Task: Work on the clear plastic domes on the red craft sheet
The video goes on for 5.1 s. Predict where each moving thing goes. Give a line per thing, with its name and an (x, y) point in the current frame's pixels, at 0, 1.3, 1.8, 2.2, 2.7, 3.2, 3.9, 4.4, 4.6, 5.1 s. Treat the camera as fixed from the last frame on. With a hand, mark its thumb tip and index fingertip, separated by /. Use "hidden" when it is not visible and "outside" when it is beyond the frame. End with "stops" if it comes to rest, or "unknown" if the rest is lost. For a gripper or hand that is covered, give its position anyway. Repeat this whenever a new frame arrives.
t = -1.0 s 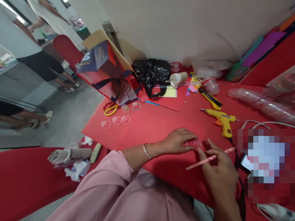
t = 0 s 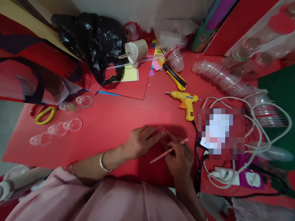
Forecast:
pink patterned pencil: (170, 150) (172, 153) (182, 159) (192, 164) (189, 160) (190, 158) (188, 156) (188, 157) (188, 158) (197, 154)
left hand: (158, 138)/(163, 133) (159, 140)/(164, 136) (158, 141)/(165, 137) (156, 141)/(163, 135) (155, 141)/(164, 135) stops
right hand: (168, 143)/(167, 147) (171, 144)/(171, 147) (179, 144)/(175, 144) (191, 149)/(180, 136) (183, 144)/(176, 134) (187, 144)/(175, 133) (182, 143)/(174, 133) (182, 143)/(173, 133) (182, 142)/(173, 133) (184, 139)/(178, 133)

